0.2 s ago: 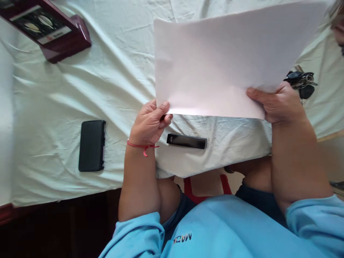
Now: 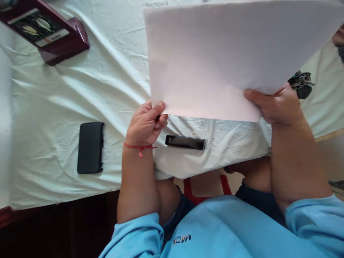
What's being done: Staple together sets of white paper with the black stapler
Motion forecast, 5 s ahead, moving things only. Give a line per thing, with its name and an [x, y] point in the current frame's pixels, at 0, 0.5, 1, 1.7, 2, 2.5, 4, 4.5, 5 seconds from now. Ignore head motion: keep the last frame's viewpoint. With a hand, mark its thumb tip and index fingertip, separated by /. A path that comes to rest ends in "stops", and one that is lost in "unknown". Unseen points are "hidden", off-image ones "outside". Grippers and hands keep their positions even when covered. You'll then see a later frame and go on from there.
stack of white paper: [226, 59] [242, 51] [245, 54] [238, 77] [237, 78] [239, 77] [225, 75] [223, 68] [212, 82]
black stapler: [185, 142] [185, 142] [174, 122] [157, 109] [160, 111] [165, 113] [190, 134] stops
left hand: [171, 101]/[162, 106] [165, 101]/[162, 102] [173, 128]/[182, 120] [162, 115]/[162, 104] [163, 118]/[167, 107] [174, 110]/[173, 110] [170, 93]/[159, 111] [164, 91]/[161, 101] [155, 89]/[161, 103]
right hand: [247, 92]/[249, 87] [256, 87]/[260, 80] [257, 87]/[261, 80] [255, 98]/[257, 92] [256, 98]/[257, 91] [258, 97]/[259, 90] [255, 82]/[256, 76] [257, 79]/[257, 73] [248, 84]/[247, 79]

